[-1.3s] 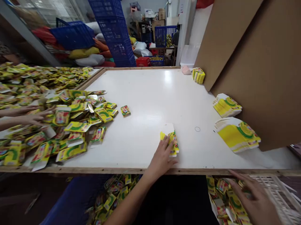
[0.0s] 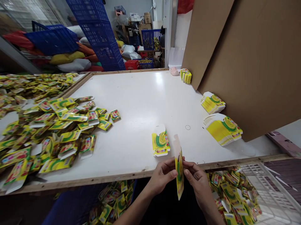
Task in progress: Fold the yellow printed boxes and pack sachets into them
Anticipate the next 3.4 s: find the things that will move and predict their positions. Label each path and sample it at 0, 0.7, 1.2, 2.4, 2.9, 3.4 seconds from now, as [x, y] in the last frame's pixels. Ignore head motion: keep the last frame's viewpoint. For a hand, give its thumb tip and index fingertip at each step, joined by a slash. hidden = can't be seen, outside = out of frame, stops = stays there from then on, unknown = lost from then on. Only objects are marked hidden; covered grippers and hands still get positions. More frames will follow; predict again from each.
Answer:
yellow printed box: [179, 169] [183, 187] [182, 176] hidden hidden hidden
small stack of flat yellow box blanks: [160, 142] [160, 142] [160, 142] [169, 141] [199, 142] [199, 142]
left hand: [178, 173]/[184, 160] [182, 183]/[181, 165] [180, 177]/[184, 161] [168, 139]/[160, 129] [197, 156]/[191, 140] [71, 160]/[76, 156]
right hand: [184, 170]/[182, 164] [189, 170]/[185, 166] [191, 170]/[185, 163] [226, 175]/[224, 165] unknown

